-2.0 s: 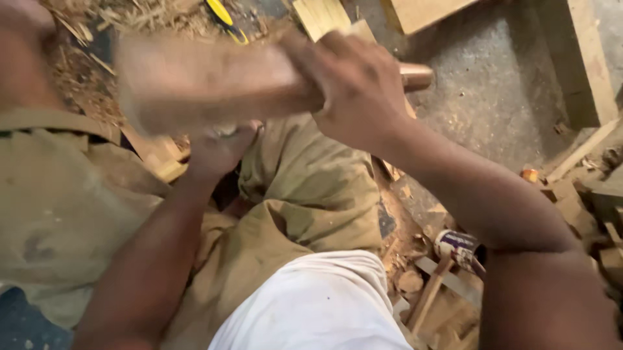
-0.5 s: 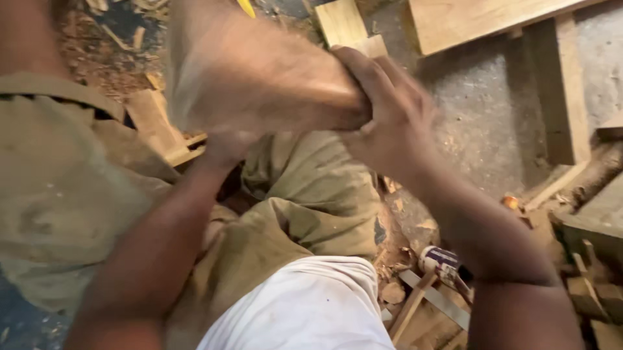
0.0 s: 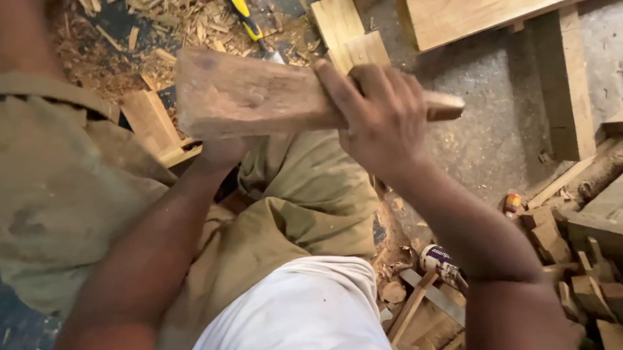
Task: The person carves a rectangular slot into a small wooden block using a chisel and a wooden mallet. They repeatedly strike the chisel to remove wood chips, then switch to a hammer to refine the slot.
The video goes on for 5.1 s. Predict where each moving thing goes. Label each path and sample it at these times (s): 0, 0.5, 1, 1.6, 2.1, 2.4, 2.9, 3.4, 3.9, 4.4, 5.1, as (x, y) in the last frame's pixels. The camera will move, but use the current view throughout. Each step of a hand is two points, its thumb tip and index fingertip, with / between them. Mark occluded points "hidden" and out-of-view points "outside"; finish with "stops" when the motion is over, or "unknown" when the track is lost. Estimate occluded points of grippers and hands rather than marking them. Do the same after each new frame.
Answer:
wooden mallet: (302, 97) (299, 78) (379, 134) (372, 127) (371, 111) (300, 83) (293, 83) (414, 161) (404, 128) (393, 95) (393, 95)
wooden-handled chisel: hidden hidden (139, 71) (161, 27) (212, 93) (223, 111) (236, 133) (231, 96) (214, 63) (179, 53) (179, 53)
yellow and black handled chisel: (253, 31) (253, 31) (253, 31) (253, 31) (253, 31) (253, 31) (253, 31) (253, 31) (253, 31) (243, 42) (152, 108)
left hand: (266, 116)/(258, 94) (271, 111)/(263, 102) (192, 116)/(180, 121) (203, 121)/(186, 114) (247, 123)/(240, 112) (263, 119)/(259, 104) (268, 124)/(265, 108) (232, 114)/(229, 98) (211, 99)/(214, 78) (174, 106)/(172, 102) (190, 81)/(176, 78)
right hand: (336, 102)/(333, 56) (337, 121)/(348, 64) (363, 165)/(368, 141) (353, 153)/(357, 133) (355, 150)/(358, 123) (348, 84)/(346, 34) (340, 125)/(337, 61) (394, 178)/(407, 154) (352, 91)/(367, 67) (280, 81)/(284, 53) (237, 58)/(234, 49)

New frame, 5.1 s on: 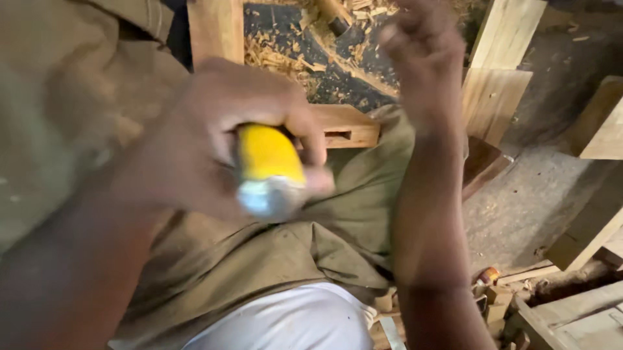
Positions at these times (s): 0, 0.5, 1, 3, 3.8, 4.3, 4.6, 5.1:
yellow and black handled chisel: (268, 167) (302, 164) (318, 139) (365, 266) (193, 214) (229, 187) (300, 190) (346, 247)
left hand: (350, 138)/(329, 111) (383, 195)/(344, 166) (371, 166)/(347, 149) (385, 225)/(350, 203) (303, 199)/(263, 202) (335, 178)/(291, 183) (361, 193)/(323, 187) (371, 218)/(351, 204)
right hand: (387, 40)/(392, 23) (388, 4)/(387, 21) (392, 13)/(391, 25) outside/(426, 14) (478, 64)/(482, 50) (440, 27)/(431, 19) (434, 25)/(425, 19) (472, 166)/(432, 132)

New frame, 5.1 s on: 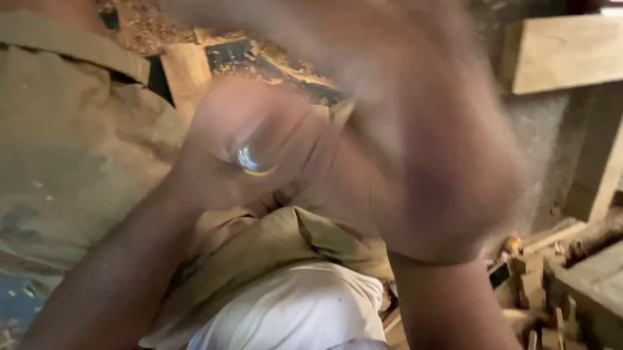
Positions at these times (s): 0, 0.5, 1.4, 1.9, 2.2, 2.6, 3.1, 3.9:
yellow and black handled chisel: (251, 158) hidden hidden (116, 199) (158, 154) (232, 185) (228, 192) (223, 202)
left hand: (304, 161)/(284, 153) (301, 162)/(283, 157) (302, 158)/(283, 159) (201, 214)/(172, 191) (213, 164)/(198, 165) (290, 184)/(261, 176) (307, 185)/(289, 176) (272, 202)/(250, 197)
right hand: (317, 76)/(308, 71) (135, 294)/(203, 226) (166, 183)/(185, 158) outside outside outside (167, 217)/(195, 206) (384, 45)/(341, 35)

